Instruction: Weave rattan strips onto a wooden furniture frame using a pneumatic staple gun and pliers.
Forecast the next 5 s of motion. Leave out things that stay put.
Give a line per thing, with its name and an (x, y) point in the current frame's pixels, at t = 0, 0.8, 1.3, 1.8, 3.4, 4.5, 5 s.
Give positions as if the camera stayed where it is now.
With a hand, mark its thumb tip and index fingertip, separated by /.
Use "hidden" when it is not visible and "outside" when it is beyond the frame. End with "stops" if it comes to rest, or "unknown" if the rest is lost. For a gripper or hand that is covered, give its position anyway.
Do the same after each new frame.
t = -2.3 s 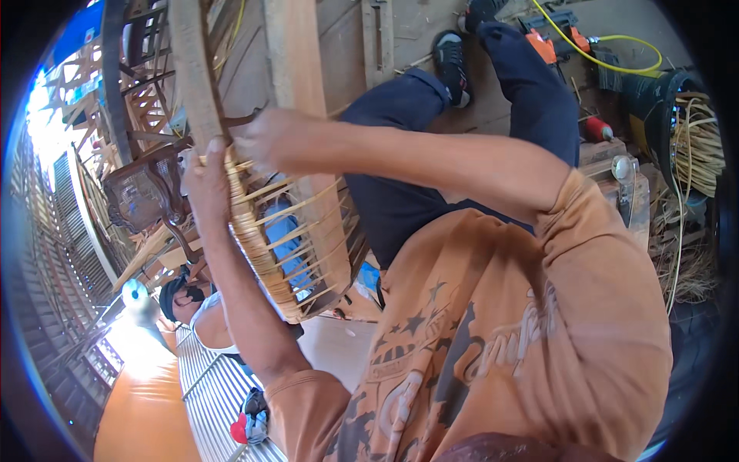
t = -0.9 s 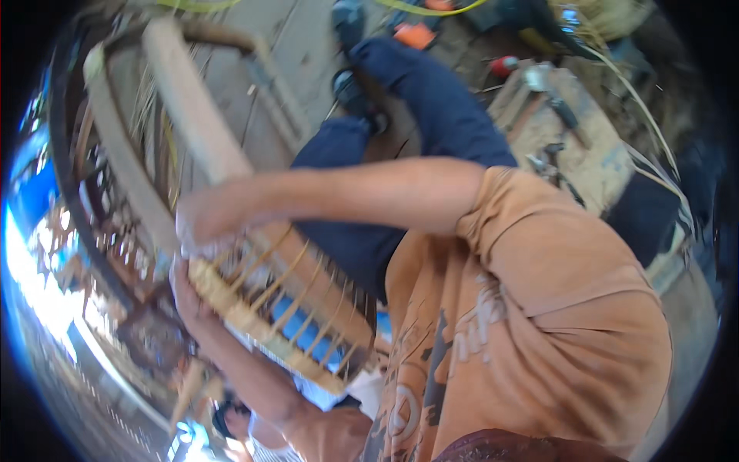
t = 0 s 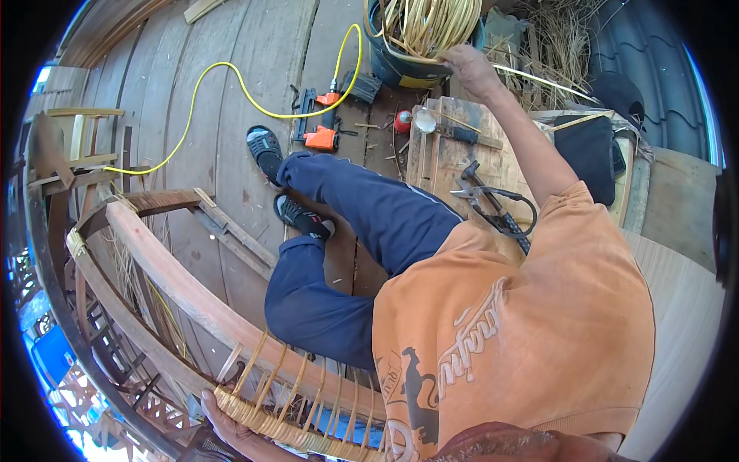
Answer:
long pale rattan strip: hidden hidden hidden hidden (173, 420) (320, 194) (299, 157)
curved wooden furniture frame with rattan wrapping: (202, 335) (197, 329) (194, 333) (190, 338) (220, 351) (214, 354) (221, 359)
left hand: (202, 393)/(212, 387) (213, 411)/(210, 398) (244, 418)/(213, 408) (214, 407)/(213, 399) (195, 386)/(206, 385) (201, 388)/(212, 382) (203, 395)/(212, 382)
right hand: (448, 59)/(440, 50) (455, 36)/(451, 37) (433, 34)/(442, 37) (441, 36)/(448, 41) (79, 383)/(74, 373) (118, 339)/(123, 350) (347, 155)/(351, 155)

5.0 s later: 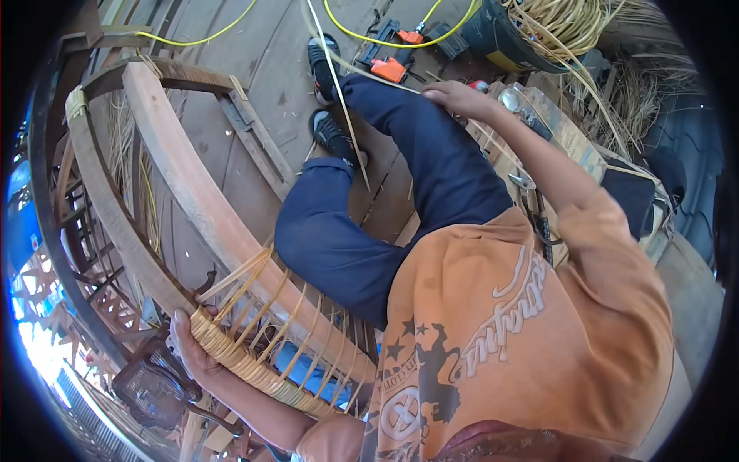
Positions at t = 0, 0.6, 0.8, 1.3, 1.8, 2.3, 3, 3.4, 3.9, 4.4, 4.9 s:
long pale rattan strip: (372, 77) (339, 80) (536, 122) (192, 165) (215, 125) (225, 212) (282, 125) (342, 100) (337, 94) (271, 233) (237, 276)
curved wooden furniture frame with rattan wrapping: (208, 271) (196, 259) (193, 270) (225, 287) (218, 284) (224, 280) (217, 282) (215, 283) (220, 295) (225, 286) (215, 287)
left hand: (177, 312)/(189, 297) (170, 308)/(181, 293) (169, 318)/(183, 306) (165, 310)/(189, 294) (156, 314)/(189, 279) (173, 300)/(188, 288) (172, 312)/(194, 304) (174, 313)/(189, 295) (169, 318)/(191, 301) (173, 295)/(198, 283) (162, 310)/(184, 287)
right hand: (425, 95)/(425, 98) (531, 195)/(528, 198) (548, 49)/(540, 41) (212, 49)/(205, 42) (269, 19)/(269, 9) (234, 107)/(247, 80) (174, 218)/(160, 223) (359, 156)/(358, 155) (359, 87)/(358, 88) (311, 206)/(297, 213) (267, 254)/(272, 252)

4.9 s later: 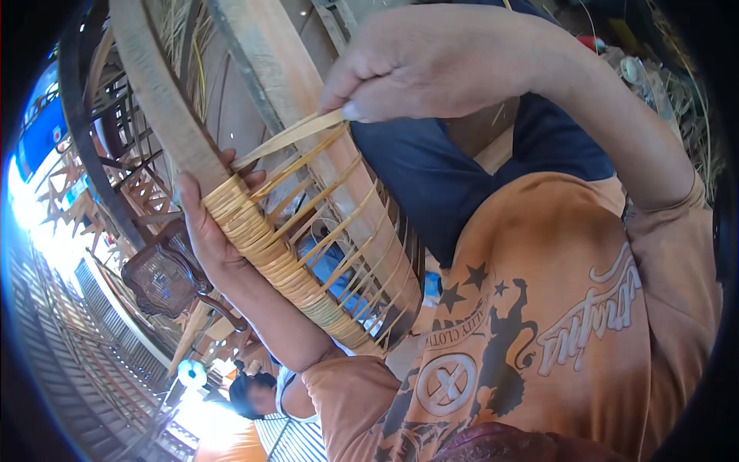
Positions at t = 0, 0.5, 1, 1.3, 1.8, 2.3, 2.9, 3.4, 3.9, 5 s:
long pale rattan strip: (303, 131) (314, 118) (303, 129) (269, 142) (242, 151) outside (502, 58) (447, 54) (420, 35) (367, 25)
curved wooden furniture frame with rattan wrapping: (260, 156) (264, 159) (261, 165) (265, 165) (269, 160) (270, 172) (263, 165) (259, 169) (253, 165) (216, 142)
left hand: (181, 178)/(217, 153) (171, 189)/(213, 156) (175, 191)/(214, 154) (181, 178)/(234, 152) (187, 167)/(232, 150) (190, 182)/(231, 162) (180, 177)/(221, 152) (176, 185)/(222, 157) (167, 182)/(211, 143) (180, 173)/(193, 147)
right hand: (363, 105)/(366, 110) (380, 97)/(398, 81) (357, 106)/(371, 96) (260, 116)/(287, 97) (279, 152)/(303, 153) (180, 184)/(203, 165) (329, 132)/(327, 127) (309, 138)/(304, 139) (296, 122)/(294, 106) (248, 165)/(247, 159)

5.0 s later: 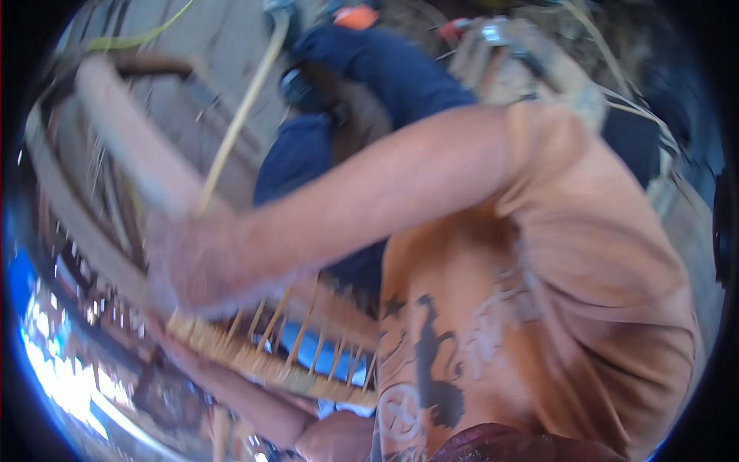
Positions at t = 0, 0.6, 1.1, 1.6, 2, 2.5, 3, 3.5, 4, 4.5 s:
long pale rattan strip: (240, 118) (257, 86) (257, 87) (255, 96) (255, 98) (253, 104) (257, 99) (255, 101) (256, 95) (250, 154)
curved wooden furniture frame with rattan wrapping: (162, 260) (170, 231) (168, 234) (170, 233) (169, 238) (171, 234) (174, 231) (170, 236) (168, 231) (211, 260)
left hand: (143, 295)/(146, 269) (143, 301)/(160, 272) (143, 302)/(163, 274) (143, 300)/(166, 275) (143, 300)/(165, 273) (143, 298)/(161, 272) (144, 298)/(165, 271) (143, 300)/(164, 273) (143, 298)/(165, 272) (149, 288)/(176, 264)
right hand: (182, 285)/(181, 281) (540, 66)/(546, 55) (536, 50)/(536, 44) (535, 48)/(534, 45) (530, 44)/(529, 41) (531, 52)/(528, 47) (519, 37)/(515, 36) (519, 29)/(516, 31) (535, 44)/(524, 39) (541, 41)/(535, 37)

